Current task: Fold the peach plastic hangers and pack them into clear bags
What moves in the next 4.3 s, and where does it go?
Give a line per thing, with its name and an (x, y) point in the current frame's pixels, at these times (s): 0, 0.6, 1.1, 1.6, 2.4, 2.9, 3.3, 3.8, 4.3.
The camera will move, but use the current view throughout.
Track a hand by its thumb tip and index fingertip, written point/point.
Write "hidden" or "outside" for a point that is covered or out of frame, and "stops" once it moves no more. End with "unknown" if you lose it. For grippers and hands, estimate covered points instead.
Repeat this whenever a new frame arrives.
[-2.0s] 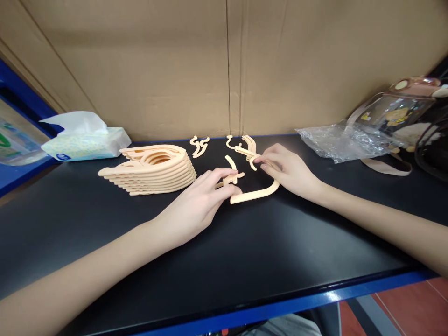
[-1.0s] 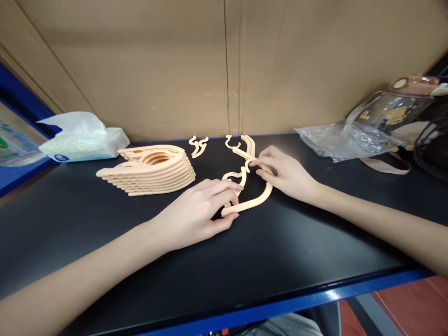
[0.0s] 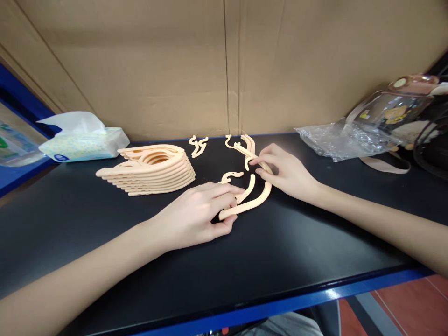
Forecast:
peach folding hanger: (262, 194) (262, 194) (257, 198) (249, 200) (250, 211) (226, 214) (223, 220) (221, 219) (218, 216)
small peach hanger end piece: (230, 175) (230, 175) (230, 175) (230, 175) (230, 175) (230, 175) (230, 175) (242, 177) (254, 187)
left hand: (232, 213)/(230, 217) (227, 209)/(242, 203) (222, 204)/(243, 199) (223, 198)/(240, 189) (237, 200)/(229, 174) (222, 201)/(229, 183) (222, 196)/(225, 197) (221, 195)/(225, 201) (219, 188)/(223, 192)
right hand: (260, 171)/(251, 166) (258, 172)/(250, 170) (256, 181)/(245, 181) (253, 187)/(242, 190) (250, 212)/(236, 198) (247, 219)/(247, 211) (253, 182)/(240, 176) (260, 184)/(257, 188) (265, 191)/(256, 199)

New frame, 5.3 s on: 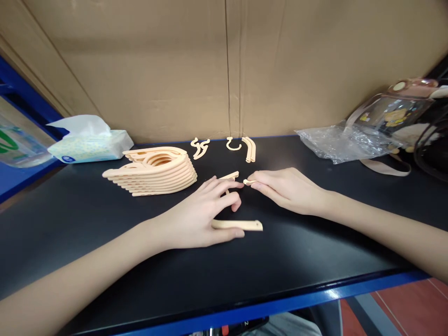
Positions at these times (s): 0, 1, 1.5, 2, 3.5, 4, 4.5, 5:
peach folding hanger: (227, 223) (236, 189) (235, 190) (237, 193) (239, 197) stops
small peach hanger end piece: (249, 182) (255, 173) (257, 181) (259, 184) (258, 190) (258, 190) (258, 191) (260, 194)
left hand: (240, 232)/(233, 219) (234, 196)/(225, 202) (234, 198)/(226, 202) (235, 204)/(236, 208) (235, 207)/(233, 214) stops
right hand: (253, 185)/(251, 190) (256, 176)/(257, 182) (252, 184)/(260, 194) (251, 189)/(269, 195) (254, 194)/(265, 193) stops

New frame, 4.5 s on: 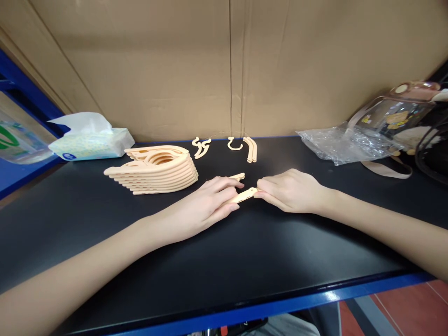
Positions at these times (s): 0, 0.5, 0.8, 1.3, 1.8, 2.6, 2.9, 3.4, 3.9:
peach folding hanger: (241, 197) (241, 198) (243, 201) (243, 202) (243, 203) (244, 203) (240, 204) (225, 207) (223, 206)
small peach hanger end piece: (260, 190) (261, 194) (265, 196) (264, 197) (266, 198) (266, 200) (268, 199) (266, 209) (263, 209)
left hand: (237, 206)/(235, 212) (237, 208)/(235, 213) (236, 211)/(240, 213) (236, 212)/(241, 213) (237, 212)/(241, 214) (237, 212)/(240, 217) (238, 210)/(236, 210) (222, 193)/(232, 191) (222, 183)/(225, 189)
right hand: (255, 194)/(266, 195) (255, 197)/(269, 194) (255, 198)/(270, 196) (253, 203)/(270, 197) (253, 203)/(272, 198) (253, 204)/(271, 199) (255, 205)/(272, 201) (263, 212)/(267, 217) (268, 214)/(264, 220)

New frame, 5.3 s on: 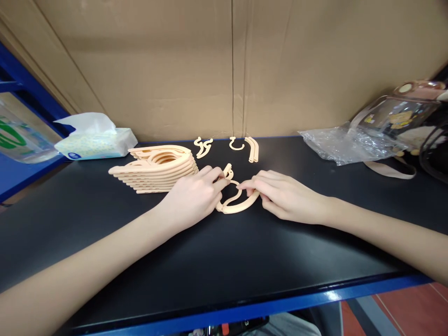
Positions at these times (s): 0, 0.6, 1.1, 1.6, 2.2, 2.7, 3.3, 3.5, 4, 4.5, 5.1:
peach folding hanger: (235, 199) (235, 197) (237, 198) (252, 199) (249, 204) (248, 206) (168, 128) (151, 137) (154, 152) stops
left hand: (220, 188)/(227, 184) (211, 184)/(231, 177) (217, 187)/(233, 181) (232, 200)/(245, 179) (249, 232)/(247, 175) (246, 225)/(253, 182) (169, 146)/(160, 115) (151, 147)/(144, 128) (146, 164)/(146, 143) (149, 166)/(144, 150) (152, 166)/(149, 147)
right hand: (266, 195)/(240, 191) (263, 183)/(253, 185) (257, 185)/(252, 186) (253, 185)/(251, 185) (259, 172)/(254, 179) (259, 178)/(253, 183) (258, 184)/(250, 186) (258, 186)/(250, 185) stops

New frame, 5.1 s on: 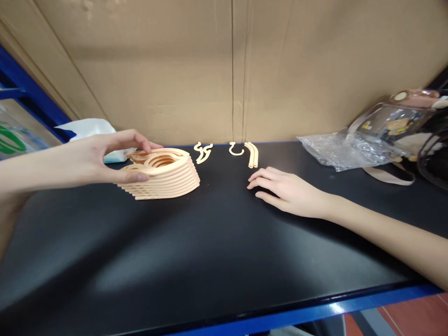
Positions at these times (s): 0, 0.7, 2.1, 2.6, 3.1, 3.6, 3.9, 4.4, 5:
small peach hanger end piece: (199, 152) (199, 152) (209, 150) (223, 164) (221, 166) stops
small peach hanger end piece: (206, 155) (206, 155) (219, 150) (239, 168) (243, 179) (215, 187) (239, 198) (229, 193) (229, 193)
peach hanger hook: (235, 151) (235, 151) (233, 150) (251, 155) (251, 167) (259, 194) (253, 193) stops
pair of curved peach hanger arms: (253, 153) (253, 153) (246, 159) (256, 165) (269, 179) (282, 179) (273, 179) (256, 220) (251, 223)
left hand: (152, 174)/(150, 153) (238, 207)/(236, 184) (235, 166)/(225, 159) (241, 182)/(238, 185) (223, 186)/(231, 185) (260, 209)/(257, 204) (264, 198)/(247, 193) (241, 225)/(237, 221) (230, 229)/(230, 226)
right hand: (258, 194)/(251, 192) (258, 194)/(248, 191) (258, 177)/(256, 174) (264, 178)/(261, 177) (288, 189)/(275, 188) (302, 181)/(289, 182) (290, 184)/(278, 180) (275, 227)/(260, 225) (265, 231)/(256, 224)

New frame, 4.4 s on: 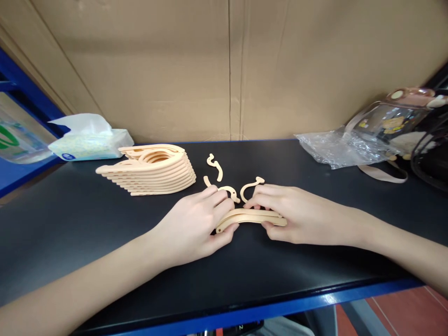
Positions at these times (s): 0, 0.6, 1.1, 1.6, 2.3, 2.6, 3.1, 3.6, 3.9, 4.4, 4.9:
small peach hanger end piece: (216, 166) (216, 166) (216, 166) (216, 166) (212, 158) (219, 158) (230, 157) (242, 157) (236, 188) (233, 190) (234, 195)
peach hanger hook: (249, 189) (249, 189) (251, 190) (261, 191) (263, 188) (265, 190) (264, 189) (270, 192) (264, 189) stops
left hand: (235, 220)/(232, 217) (224, 225)/(224, 222) (218, 198)/(229, 196) (224, 192)/(228, 190) (228, 173)/(216, 172) (217, 169)/(211, 170) (224, 170)/(217, 169) (229, 171)/(225, 180) (218, 196)/(216, 208) (215, 194)/(214, 205) (228, 195)/(219, 192)
right hand: (268, 223)/(253, 221) (258, 226)/(250, 220) (257, 199)/(258, 203) (277, 198)/(283, 200) (266, 202)/(288, 200) (263, 197)/(283, 201) (264, 200)/(276, 199) (264, 180)/(266, 178) (259, 183)/(253, 178) (251, 190)/(250, 189) (247, 198)/(243, 198)

